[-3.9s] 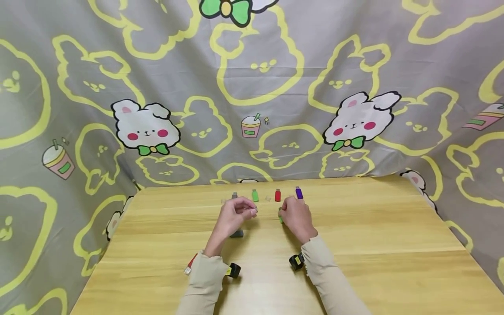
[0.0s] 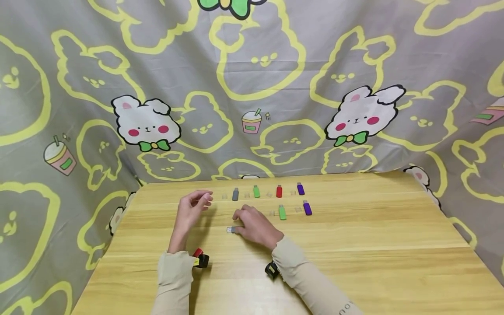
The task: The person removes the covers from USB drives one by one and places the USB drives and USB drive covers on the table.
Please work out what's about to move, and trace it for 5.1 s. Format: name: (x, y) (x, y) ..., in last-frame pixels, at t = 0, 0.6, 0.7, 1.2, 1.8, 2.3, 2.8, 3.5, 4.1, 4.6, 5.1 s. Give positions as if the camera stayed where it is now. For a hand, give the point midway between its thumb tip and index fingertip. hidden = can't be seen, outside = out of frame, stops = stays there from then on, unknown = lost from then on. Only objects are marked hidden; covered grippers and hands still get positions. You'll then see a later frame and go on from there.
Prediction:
gray USB drive: (235, 230) (236, 229) (237, 230) (256, 211) (263, 201) (256, 203) (256, 204) (267, 200) (259, 213) stops
clear USB drive cover: (229, 230) (231, 231) (232, 232) (250, 209) (257, 198) (253, 201) (253, 201) (237, 198) (235, 201) (237, 203) (245, 208)
left hand: (209, 194) (212, 194) (213, 194) (221, 194) (246, 197) (255, 201) (253, 201) (236, 198) (235, 201) (238, 205) (244, 209)
right hand: (233, 226) (235, 231) (236, 231) (253, 214) (264, 203) (257, 205) (257, 206) (267, 203) (258, 210) (261, 212) (263, 207)

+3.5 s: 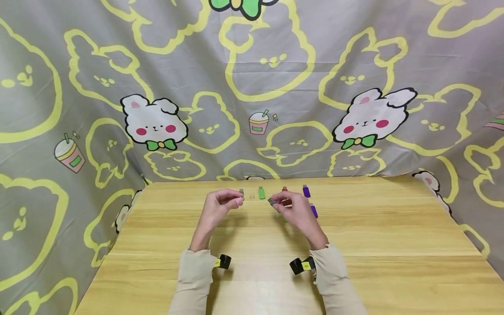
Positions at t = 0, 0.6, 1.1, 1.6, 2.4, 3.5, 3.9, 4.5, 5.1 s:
gray USB drive: (272, 201) (264, 215) stops
clear USB drive cover: (243, 199) (240, 202) (242, 204) (250, 210) (257, 217) stops
left hand: (242, 199) (241, 202) (243, 206) (249, 210) (259, 216) (223, 193) (189, 191) (172, 198) (172, 199)
right hand: (273, 204) (263, 211) (266, 214) (268, 209) (296, 198) (274, 204) (248, 217) (206, 254) (196, 263)

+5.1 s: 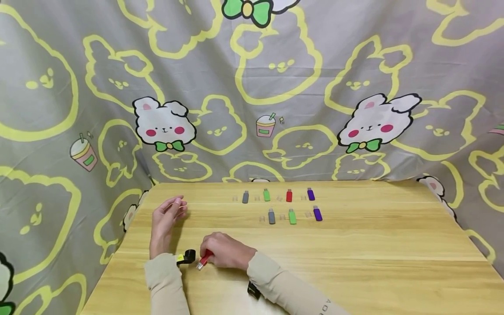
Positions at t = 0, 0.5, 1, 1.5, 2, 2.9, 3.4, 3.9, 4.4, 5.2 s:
red USB drive: (205, 258) (216, 249) (233, 226) (262, 207) (266, 201) (265, 204) (266, 204) (277, 206) (266, 207) (246, 221)
clear USB drive cover: (199, 266) (210, 253) (226, 226) (254, 205) (260, 198) (260, 202) (262, 202) (246, 196) (237, 200) (229, 211)
left hand: (179, 199) (183, 199) (202, 194) (231, 193) (258, 199) (261, 202) (262, 202) (247, 195) (236, 201) (228, 211)
right hand: (202, 262) (215, 254) (231, 231) (258, 210) (266, 205) (265, 207) (267, 207) (277, 208) (266, 212) (246, 216)

